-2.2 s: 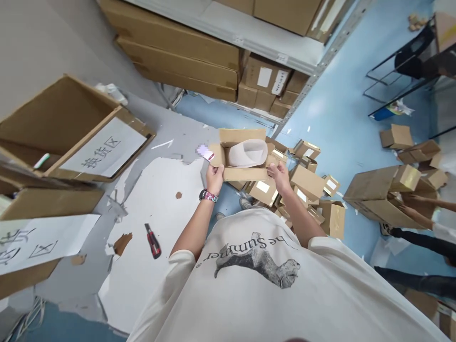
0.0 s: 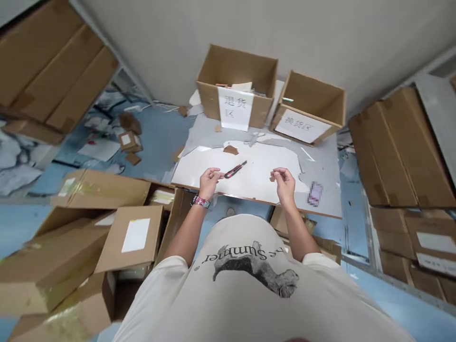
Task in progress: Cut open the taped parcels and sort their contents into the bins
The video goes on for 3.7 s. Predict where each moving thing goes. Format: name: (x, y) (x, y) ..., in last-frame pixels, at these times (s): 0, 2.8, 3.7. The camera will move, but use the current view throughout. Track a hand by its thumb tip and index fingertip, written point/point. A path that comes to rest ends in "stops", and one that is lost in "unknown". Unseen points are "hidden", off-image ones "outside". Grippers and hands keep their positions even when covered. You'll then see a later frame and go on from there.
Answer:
larger taped cardboard parcel: (103, 188) (124, 115) (231, 128)
left hand: (222, 173)/(219, 171) (140, 149)/(121, 143) (222, 151)/(217, 142)
right hand: (275, 171)/(274, 172) (160, 127)/(168, 120) (242, 148)/(246, 146)

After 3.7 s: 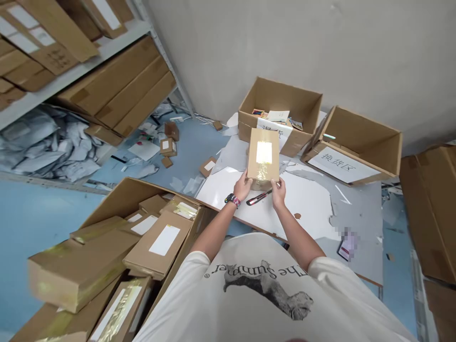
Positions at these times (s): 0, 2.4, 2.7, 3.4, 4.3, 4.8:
smaller taped cardboard parcel: (160, 244) (153, 231) (192, 193) (229, 163) (229, 154) (229, 154)
left hand: (251, 180)/(248, 169) (149, 247)/(128, 253) unknown
right hand: (273, 179)/(276, 176) (168, 201)/(174, 196) (203, 166)/(209, 169) (241, 171)/(237, 164) (277, 183)/(275, 179) (260, 201)/(259, 195)

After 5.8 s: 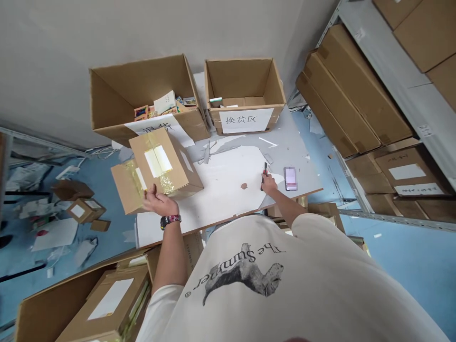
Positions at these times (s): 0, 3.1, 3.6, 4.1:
right hand: (263, 183)/(261, 175) (257, 183)/(254, 184) unknown

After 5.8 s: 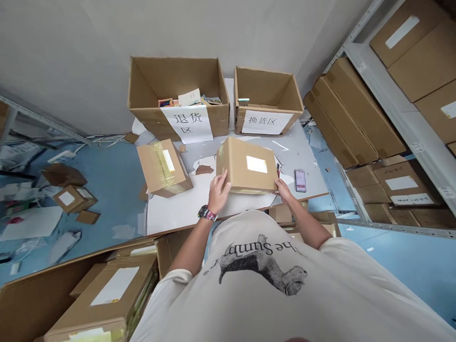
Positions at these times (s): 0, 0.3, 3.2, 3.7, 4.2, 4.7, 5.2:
larger taped cardboard parcel: (247, 166) (254, 168) (237, 170) stops
red and black utility knife: (279, 171) (279, 171) (279, 171) (276, 176) (276, 168) (260, 148) (252, 161)
left hand: (230, 182)/(228, 169) (262, 194)/(266, 181) (206, 178)/(204, 176) (218, 176)/(207, 163) stops
right hand: (274, 180)/(271, 179) (267, 184)/(265, 189) (272, 170)/(267, 173) (275, 182)/(279, 181) (270, 165)/(274, 169) (267, 149)/(268, 151) (264, 162)/(258, 160)

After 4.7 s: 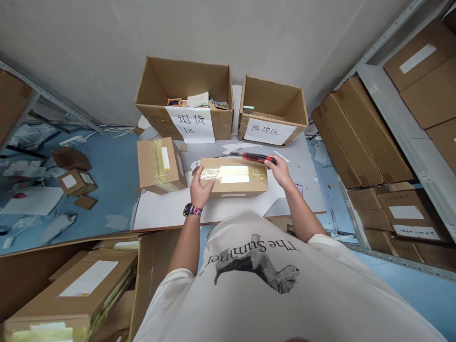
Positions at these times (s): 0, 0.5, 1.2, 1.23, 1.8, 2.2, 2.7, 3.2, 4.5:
red and black utility knife: (257, 158) (248, 170) (223, 170) (223, 169) (215, 171) (222, 171) (229, 171) (229, 171) (283, 174)
left hand: (213, 179)/(203, 166) (214, 180)/(203, 166) (207, 181)/(201, 174) stops
right hand: (264, 160)/(266, 162) (260, 173)/(254, 170) (230, 172)/(230, 171) (228, 172)/(229, 172) (220, 172)/(220, 172) (230, 172)/(230, 170) (238, 170)/(237, 171) (241, 172)/(231, 169) (295, 179)/(278, 173)

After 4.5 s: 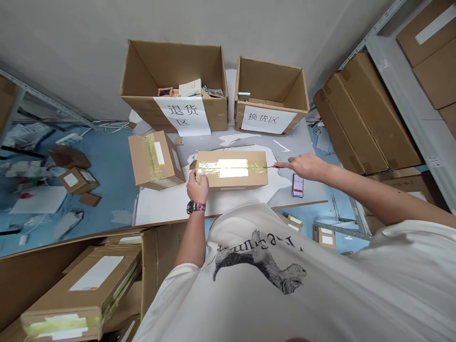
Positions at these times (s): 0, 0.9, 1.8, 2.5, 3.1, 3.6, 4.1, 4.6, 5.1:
red and black utility knife: (281, 165) (301, 164) (253, 148) (269, 151) (283, 175) (280, 178) (274, 181) (285, 170) (282, 175)
left hand: (202, 176)/(197, 169) (207, 172)/(199, 159) (255, 185)/(254, 169) (256, 188)/(254, 170) (254, 188)/(253, 171) (252, 188)/(251, 171) (252, 187)/(251, 169) (255, 173)/(251, 158) (252, 167)/(250, 149)
right hand: (295, 169)/(276, 164) (318, 174)/(301, 162) (252, 152)/(253, 150) (269, 156)/(267, 155) (286, 178)/(280, 179) (283, 180)/(276, 180) (277, 183)/(272, 184) (286, 175)/(281, 170) (283, 177)/(277, 170)

